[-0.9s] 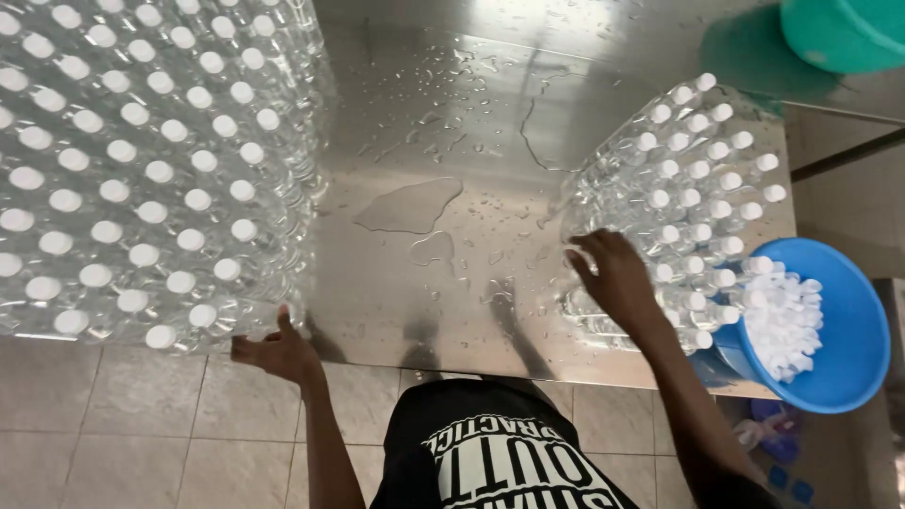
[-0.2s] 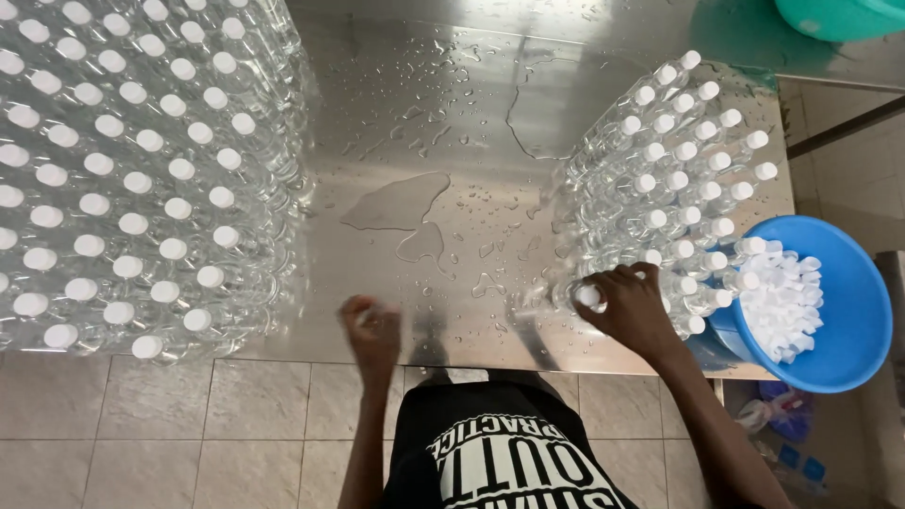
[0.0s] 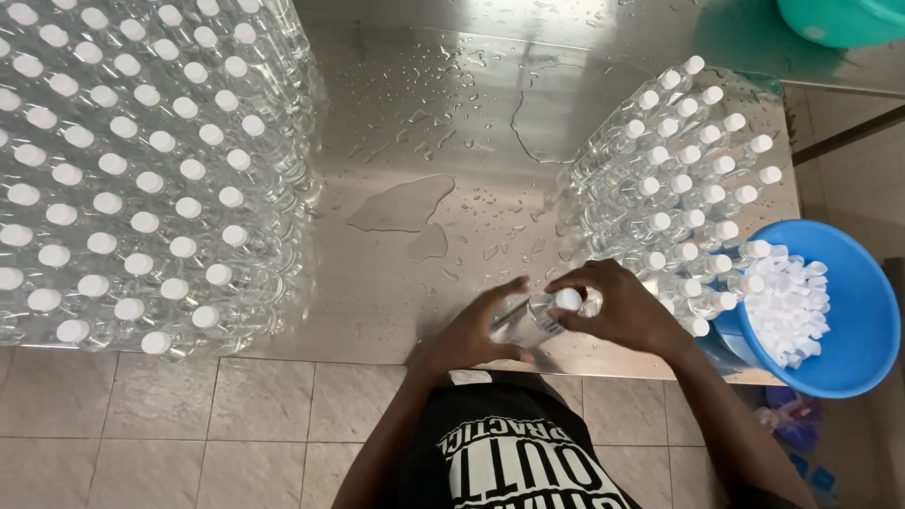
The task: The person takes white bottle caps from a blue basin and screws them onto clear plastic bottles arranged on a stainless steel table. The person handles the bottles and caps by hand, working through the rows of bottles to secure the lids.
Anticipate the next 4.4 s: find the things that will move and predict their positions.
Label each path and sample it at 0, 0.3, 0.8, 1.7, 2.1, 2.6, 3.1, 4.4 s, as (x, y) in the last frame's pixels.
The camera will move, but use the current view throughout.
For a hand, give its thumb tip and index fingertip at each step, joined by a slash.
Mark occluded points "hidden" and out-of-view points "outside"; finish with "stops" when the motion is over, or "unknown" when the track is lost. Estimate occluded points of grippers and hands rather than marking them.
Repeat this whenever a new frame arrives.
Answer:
clear plastic bottle with white cap: (536, 318) (465, 303) (451, 314) (461, 358) (430, 320) (332, 169) (293, 128) (293, 128)
left hand: (525, 361)/(517, 283) (484, 292)/(483, 284) (473, 307)/(471, 294) (488, 391)/(488, 355) (442, 339)/(421, 301) (375, 355)/(340, 331) (402, 344)/(385, 317) (455, 293)/(449, 278)
right hand: (555, 314)/(552, 285) (540, 241)/(537, 223) (486, 254)/(467, 238) (514, 304)/(537, 334) (433, 299)/(439, 292) (314, 150)/(327, 137) (397, 117)/(406, 109) (514, 268)/(512, 251)

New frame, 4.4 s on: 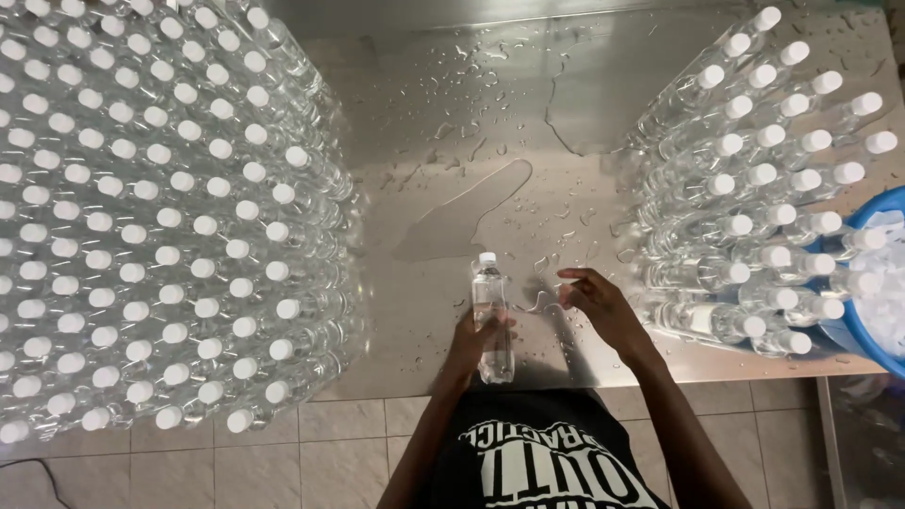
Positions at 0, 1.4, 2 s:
clear plastic bottle with white cap: (492, 320) (479, 393) (434, 206)
left hand: (507, 323)/(498, 303) (477, 418)/(511, 404) (458, 240)/(410, 194)
right hand: (566, 291)/(561, 270) (542, 386)/(547, 357) (418, 181)/(437, 166)

